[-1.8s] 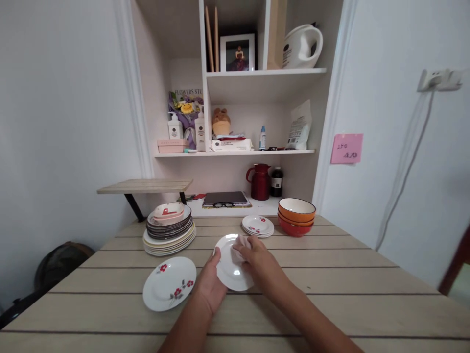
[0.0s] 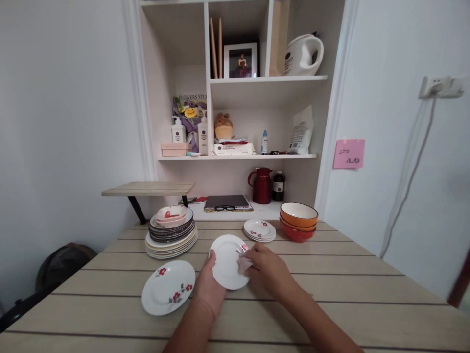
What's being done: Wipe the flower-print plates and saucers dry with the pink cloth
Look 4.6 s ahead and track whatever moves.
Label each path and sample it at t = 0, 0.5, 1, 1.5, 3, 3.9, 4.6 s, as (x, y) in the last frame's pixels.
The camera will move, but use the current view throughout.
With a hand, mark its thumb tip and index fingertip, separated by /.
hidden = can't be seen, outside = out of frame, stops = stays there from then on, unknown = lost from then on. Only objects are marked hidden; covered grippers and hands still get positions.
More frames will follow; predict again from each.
white saucer with red flower print: (231, 262) (245, 273) (246, 272) (247, 279) (228, 262) (230, 262) (225, 262)
pink cloth: (245, 264) (242, 256) (230, 276) (238, 259) (234, 281) (227, 283) (236, 278)
left hand: (219, 249)/(233, 247) (231, 252)/(247, 253) (228, 251)/(244, 256) (226, 249)/(251, 254) (219, 247)/(230, 249) (219, 248)/(229, 252) (217, 248)/(227, 248)
right hand: (252, 272)/(244, 265) (248, 265)/(244, 254) (235, 284)/(226, 277) (243, 264)/(235, 259) (239, 291)/(232, 284) (236, 294)/(223, 276) (243, 287)/(234, 277)

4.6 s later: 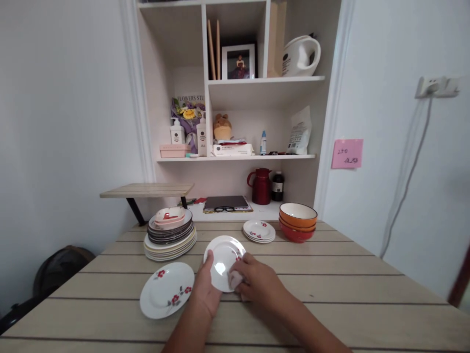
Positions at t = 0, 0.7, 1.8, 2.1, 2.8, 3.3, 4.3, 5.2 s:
white saucer with red flower print: (225, 263) (226, 264) (242, 276) (241, 274) (242, 274) (222, 262) (233, 267) (242, 274)
pink cloth: (235, 279) (237, 273) (231, 275) (238, 265) (233, 270) (233, 276) (231, 283) (232, 272)
left hand: (216, 249)/(226, 249) (219, 251)/(226, 250) (233, 255)/(241, 255) (232, 254)/(238, 251) (230, 252)/(241, 253) (212, 249)/(224, 249) (219, 249)/(234, 251) (229, 254)/(240, 254)
right hand: (243, 288)/(233, 278) (244, 281)/(237, 275) (233, 282)/(226, 275) (243, 268)/(236, 264) (236, 274)/(228, 265) (238, 285)/(229, 275) (238, 287)/(224, 277) (236, 279)/(227, 268)

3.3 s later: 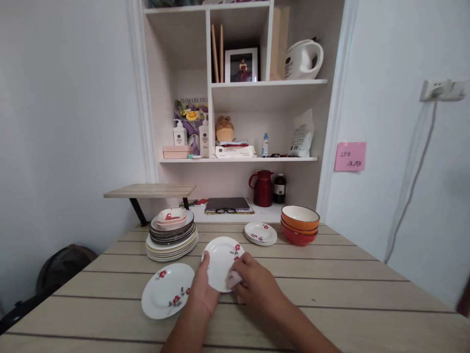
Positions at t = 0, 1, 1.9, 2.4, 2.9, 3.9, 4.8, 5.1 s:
white saucer with red flower print: (223, 264) (234, 269) (244, 277) (237, 270) (242, 272) (239, 272) (240, 276) (245, 279)
pink cloth: (234, 278) (232, 285) (233, 274) (245, 272) (237, 280) (248, 264) (240, 281) (246, 257)
left hand: (213, 251)/(226, 251) (221, 250)/(236, 253) (230, 256)/(242, 257) (224, 252)/(234, 251) (229, 253)/(240, 253) (219, 252)/(239, 251) (220, 254)/(242, 255) (225, 254)/(245, 255)
right hand: (240, 287)/(231, 277) (240, 290)/(225, 279) (238, 281)/(228, 270) (250, 279)/(243, 272) (241, 286)/(234, 279) (253, 274)/(244, 260) (245, 295)/(236, 273) (249, 260)/(243, 246)

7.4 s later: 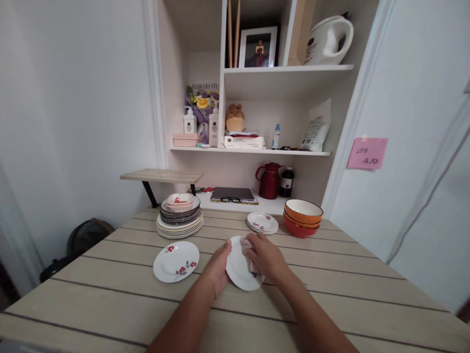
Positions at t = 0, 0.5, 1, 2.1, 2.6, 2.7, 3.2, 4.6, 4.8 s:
pink cloth: (251, 259) (239, 271) (255, 282) (241, 282) (253, 278) (260, 289) (247, 261) (253, 271) (260, 305)
right hand: (249, 253)/(246, 246) (237, 272)/(231, 261) (255, 286)/(250, 278) (235, 285)/(230, 275) (248, 276)/(246, 267) (252, 289)/(250, 281) (243, 258)/(242, 252) (251, 254)/(246, 246) (253, 280)/(255, 277)

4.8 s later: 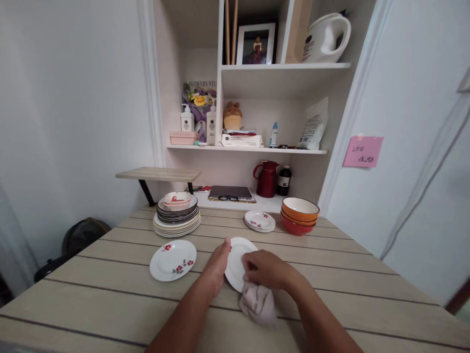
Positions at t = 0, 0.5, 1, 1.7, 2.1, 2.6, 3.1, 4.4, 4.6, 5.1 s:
pink cloth: (257, 302) (252, 299) (246, 306) (246, 310) (246, 311) (245, 311) (253, 275) (246, 265) (245, 264) (240, 260)
right hand: (250, 277)/(252, 275) (244, 253)/(240, 244) (239, 274)/(232, 271) (246, 280)/(243, 280) (247, 253)/(244, 251) (252, 315)/(239, 281) (250, 267)/(254, 261) (255, 241)/(249, 233) (255, 283)/(242, 240) (244, 264)/(237, 246)

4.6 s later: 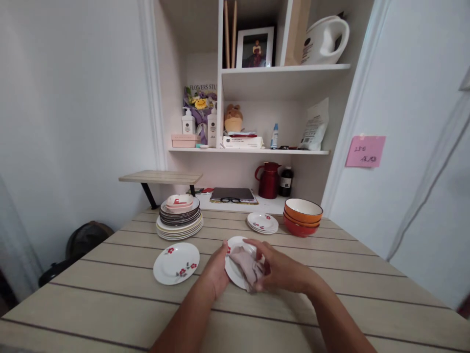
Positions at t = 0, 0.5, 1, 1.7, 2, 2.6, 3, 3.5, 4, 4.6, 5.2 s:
pink cloth: (248, 266) (242, 262) (238, 275) (248, 282) (237, 281) (234, 260) (241, 272) (253, 276) (260, 273) (262, 278) (254, 265)
right hand: (258, 286)/(244, 242) (246, 266)/(239, 248) (238, 269)/(229, 252) (255, 264)/(249, 240) (247, 300)/(238, 275) (235, 255)/(235, 239) (243, 273)/(239, 259) (255, 269)/(252, 262) (261, 266)/(258, 260) (262, 268)/(260, 263) (258, 257)/(256, 252)

